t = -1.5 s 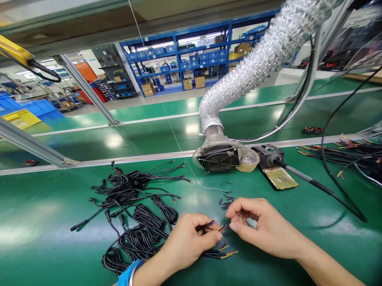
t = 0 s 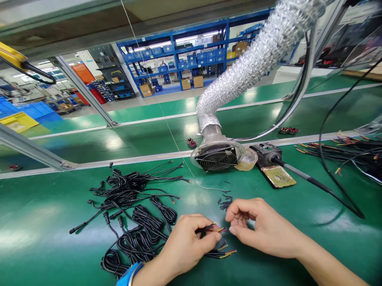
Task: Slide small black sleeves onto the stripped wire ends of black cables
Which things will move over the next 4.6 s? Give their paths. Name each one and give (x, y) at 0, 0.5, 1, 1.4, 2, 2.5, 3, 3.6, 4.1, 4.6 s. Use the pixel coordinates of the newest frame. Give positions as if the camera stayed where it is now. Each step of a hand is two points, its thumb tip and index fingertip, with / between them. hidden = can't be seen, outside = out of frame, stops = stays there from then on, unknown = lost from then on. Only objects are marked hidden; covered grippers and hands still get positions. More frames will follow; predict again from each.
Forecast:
black cable with stripped wire ends: (207, 231) (208, 229) (204, 227) (208, 228) (206, 227) (205, 225) (207, 224) (209, 228) (207, 230) (30, 232)
small black sleeve: hidden hidden hidden hidden hidden hidden (231, 208) (227, 222) (219, 227) hidden
left hand: (218, 236)/(219, 241) (219, 236)/(219, 241) (218, 232)/(216, 233) (220, 233)/(220, 235) unknown
right hand: (235, 230)/(232, 228) (234, 229)/(231, 228) (233, 236)/(223, 217) (237, 228)/(228, 216) (224, 228)/(216, 213) (234, 209)/(234, 214) (236, 207)/(234, 212) (235, 222)/(228, 221) (227, 232)/(216, 230) (229, 217)/(223, 204)

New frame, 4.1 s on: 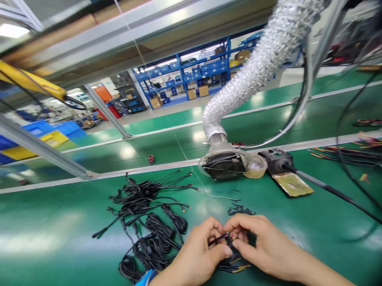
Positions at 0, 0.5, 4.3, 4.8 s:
black cable with stripped wire ends: (217, 239) (70, 231) hidden hidden
left hand: (233, 251)/(226, 242) (56, 196)/(53, 200) unknown
right hand: (237, 243)/(227, 240) (240, 227)/(233, 213) unknown

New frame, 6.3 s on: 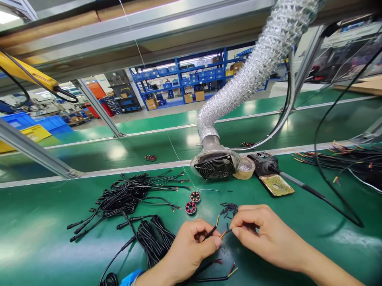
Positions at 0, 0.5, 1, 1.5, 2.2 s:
small black sleeve: (229, 231) (230, 234) (220, 233) stops
left hand: (223, 241)/(219, 245) (224, 241)/(220, 244) (222, 236)/(217, 237) (221, 235)/(216, 237) (222, 234)/(212, 236)
right hand: (235, 229)/(236, 241) (240, 233)/(241, 245) (232, 223)/(224, 230) (231, 225)/(224, 223) (230, 227)/(223, 223)

